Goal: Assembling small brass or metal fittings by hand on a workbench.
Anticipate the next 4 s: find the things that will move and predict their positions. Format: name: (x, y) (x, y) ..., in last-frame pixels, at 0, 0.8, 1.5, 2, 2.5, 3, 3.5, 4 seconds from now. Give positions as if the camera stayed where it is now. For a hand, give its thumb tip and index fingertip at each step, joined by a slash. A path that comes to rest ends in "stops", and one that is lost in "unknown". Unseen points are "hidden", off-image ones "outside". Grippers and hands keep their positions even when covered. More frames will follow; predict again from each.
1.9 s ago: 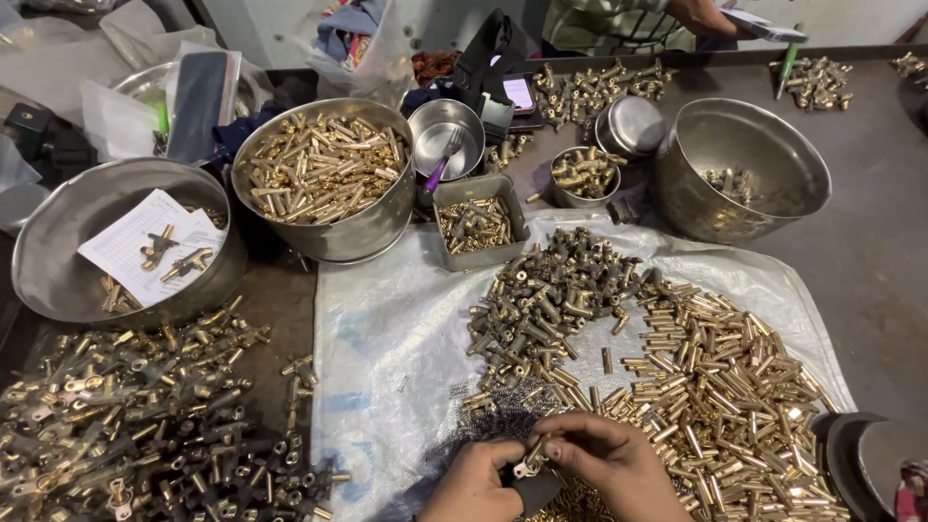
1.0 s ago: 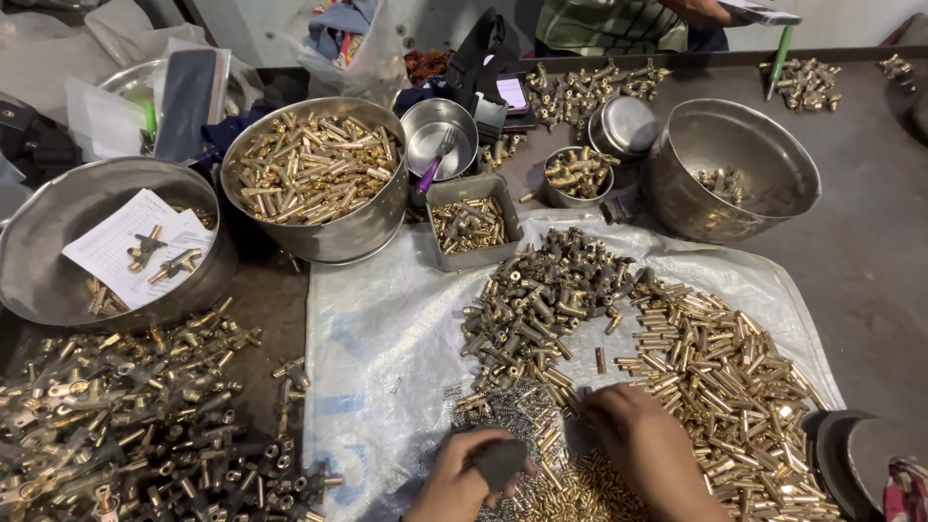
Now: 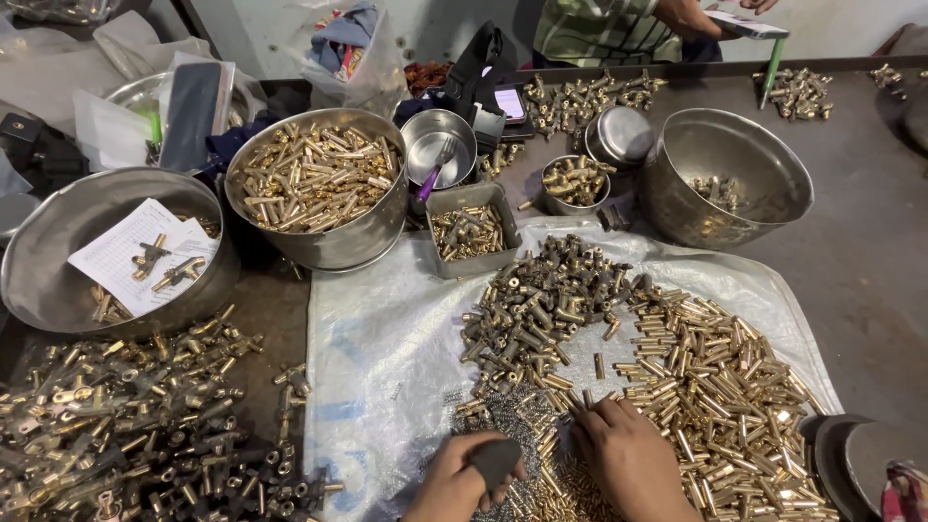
dark T-shaped fitting with brass flange: hidden (497, 445) (500, 464) hidden hidden hidden hidden hidden
dark T-shaped fitting with brass flange: hidden hidden hidden hidden hidden (534, 404) (499, 435) (518, 447)
left hand: (510, 452)/(517, 472) (483, 407)/(515, 452) (495, 422)/(515, 456) (511, 449)/(524, 464) (486, 430)/(512, 436) (479, 409)/(507, 409) (498, 465)/(503, 403) (530, 477)/(529, 436)
right hand: (577, 435)/(580, 408) (543, 454)/(539, 441) (522, 465)/(521, 450) (567, 379)/(568, 363) (628, 312)/(615, 292) (548, 418)/(548, 386) (585, 480)/(566, 446) (591, 470)/(561, 433)

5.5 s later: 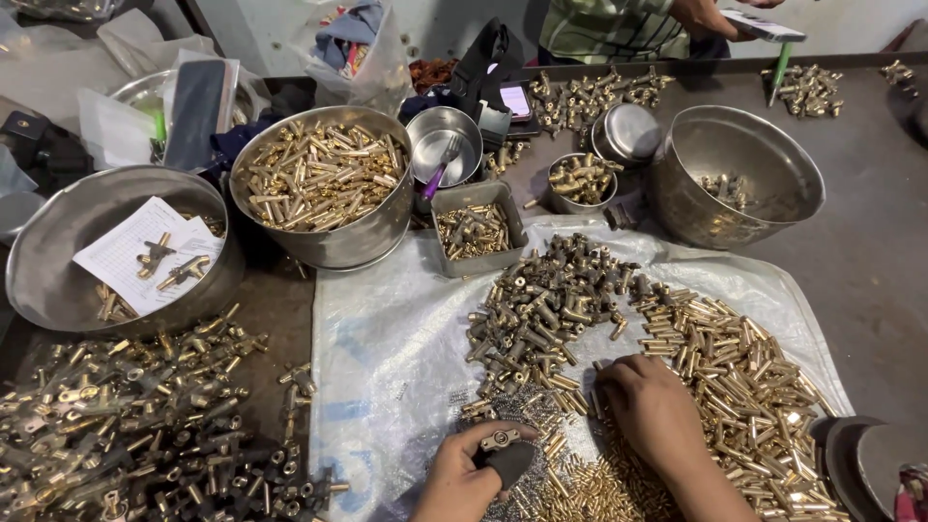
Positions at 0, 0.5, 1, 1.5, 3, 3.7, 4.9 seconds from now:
small brass sleeve: hidden hidden (534, 445) (546, 423) hidden hidden hidden
left hand: (527, 454)/(534, 439) (523, 456)/(524, 417) (528, 462)/(528, 441) (532, 470)/(535, 450) (517, 453)/(530, 462) (487, 410)/(511, 466) (510, 437)/(524, 439)
right hand: (609, 392)/(606, 376) (568, 436)/(556, 416) (554, 460)/(541, 432) (567, 420)/(559, 408) (608, 421)/(595, 397) (570, 440)/(562, 418) (598, 335)/(599, 314)

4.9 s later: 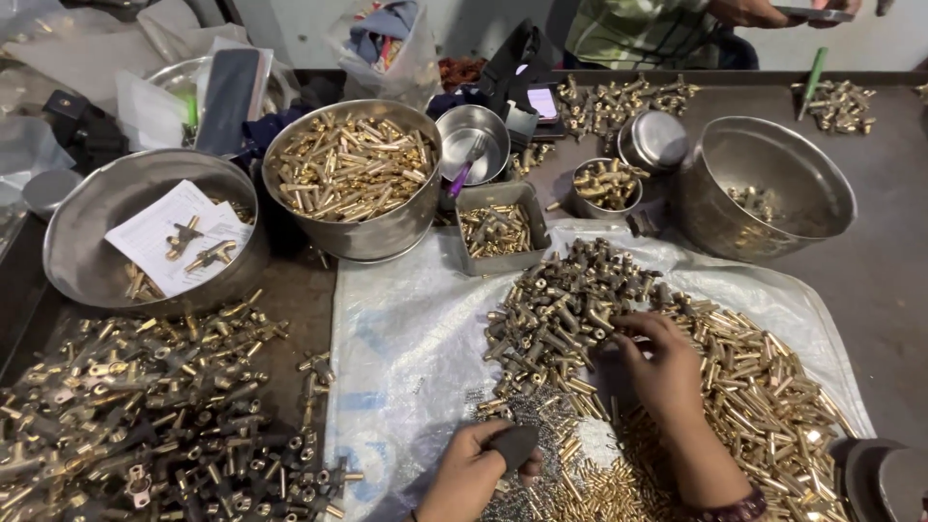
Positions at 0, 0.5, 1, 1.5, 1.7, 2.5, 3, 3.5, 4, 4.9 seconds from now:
dark T-shaped fitting with brass flange: (612, 342) (517, 448) (511, 434) (524, 472) (525, 475) (516, 438) (531, 462) (527, 478) (526, 469) (514, 514)
left hand: (523, 438)/(536, 441) (544, 468)/(541, 447) (531, 453)/(528, 424) (537, 490)/(546, 465) (539, 497)/(551, 473) (537, 451)/(545, 436) (552, 483)/(550, 468) (536, 490)/(533, 459) (540, 481)/(534, 452) (545, 468)/(561, 480)
right hand: (614, 341)/(616, 320) (590, 392)/(587, 378) (600, 479)/(586, 444) (558, 471)/(553, 451) (553, 478)/(559, 463) (632, 361)/(630, 345) (560, 451)/(549, 441) (556, 471)/(554, 453) (566, 448)/(561, 434) (549, 467)/(541, 449)

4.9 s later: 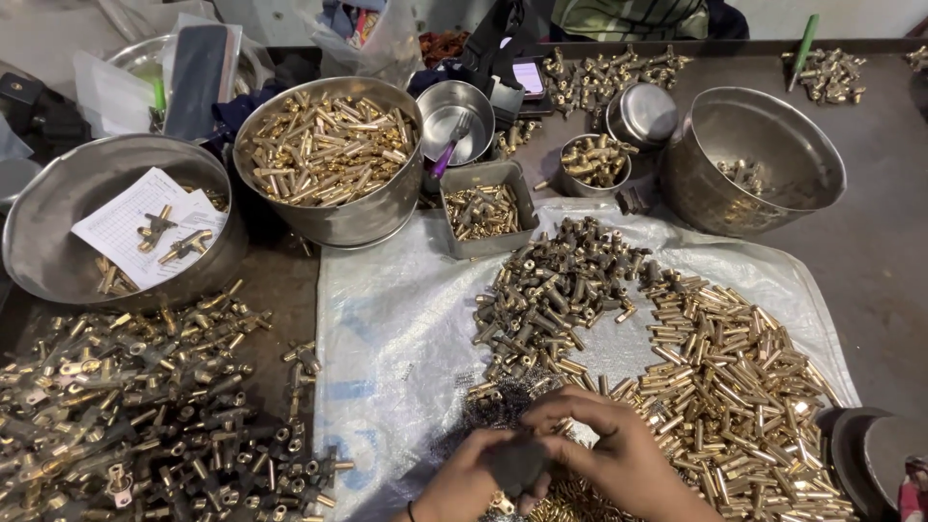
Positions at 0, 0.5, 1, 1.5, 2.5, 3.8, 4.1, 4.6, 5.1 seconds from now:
dark T-shaped fitting with brass flange: (505, 496) (507, 472) (508, 450) hidden hidden hidden hidden hidden hidden
dark T-shaped fitting with brass flange: hidden hidden hidden hidden hidden hidden hidden (641, 309) (551, 368)
left hand: (534, 450)/(550, 461) (511, 420)/(529, 443) (511, 410)/(529, 446) (476, 415)/(483, 419) (419, 410)/(432, 378) (487, 431)/(498, 404) (482, 422)/(492, 400) (472, 417)/(489, 397) (519, 436)/(506, 381)
right hand: (538, 449)/(530, 432) (621, 419)/(616, 399) (587, 409)/(584, 383) (523, 459)/(520, 435) (530, 458)/(538, 442) (626, 322)/(639, 286) (634, 321)/(640, 296) (641, 318)/(647, 302) (570, 392)/(569, 368)

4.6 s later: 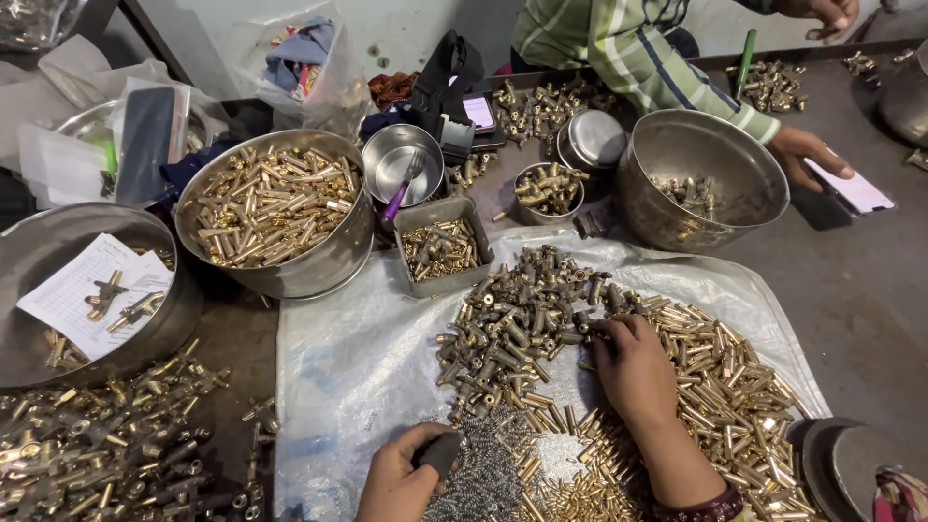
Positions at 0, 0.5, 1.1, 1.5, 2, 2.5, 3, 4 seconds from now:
dark T-shaped fitting with brass flange: (596, 332) (500, 405) (452, 435) (446, 438) (451, 444) (469, 477) (487, 501) (468, 477)
left hand: (438, 458)/(455, 436) (481, 475)/(467, 418) (476, 473)/(481, 454) (460, 467)/(461, 446) (430, 467)/(438, 414) (482, 504)/(488, 472) outside/(503, 490) (493, 496)/(498, 474)
right hand: (596, 342)/(601, 325) (520, 428)/(518, 404) (571, 466)/(546, 430) (554, 446)/(552, 417) (531, 462)/(532, 428) (557, 479)/(545, 444) (515, 501)/(513, 483) (564, 419)/(563, 402)

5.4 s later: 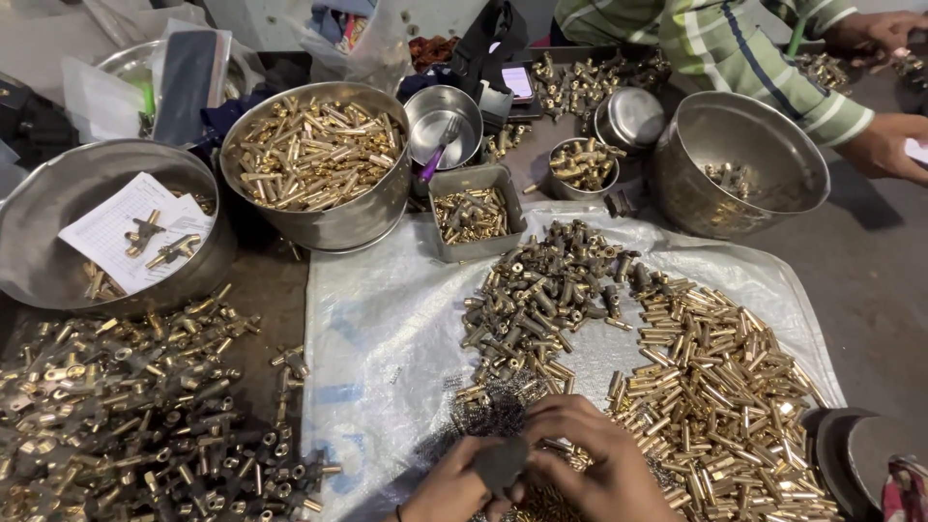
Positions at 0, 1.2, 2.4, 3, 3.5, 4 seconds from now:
dark T-shaped fitting with brass flange: hidden hidden hidden hidden (601, 309) (561, 366)
left hand: (510, 459)/(517, 454) (477, 417)/(506, 467) (472, 402)/(498, 436) (479, 422)/(504, 419) (490, 418)/(505, 437) (504, 432)/(512, 393)
right hand: (528, 462)/(526, 442) (602, 420)/(603, 405) (518, 442)/(517, 426) (521, 454)/(517, 431) (599, 317)/(599, 299) (595, 358)/(583, 335)

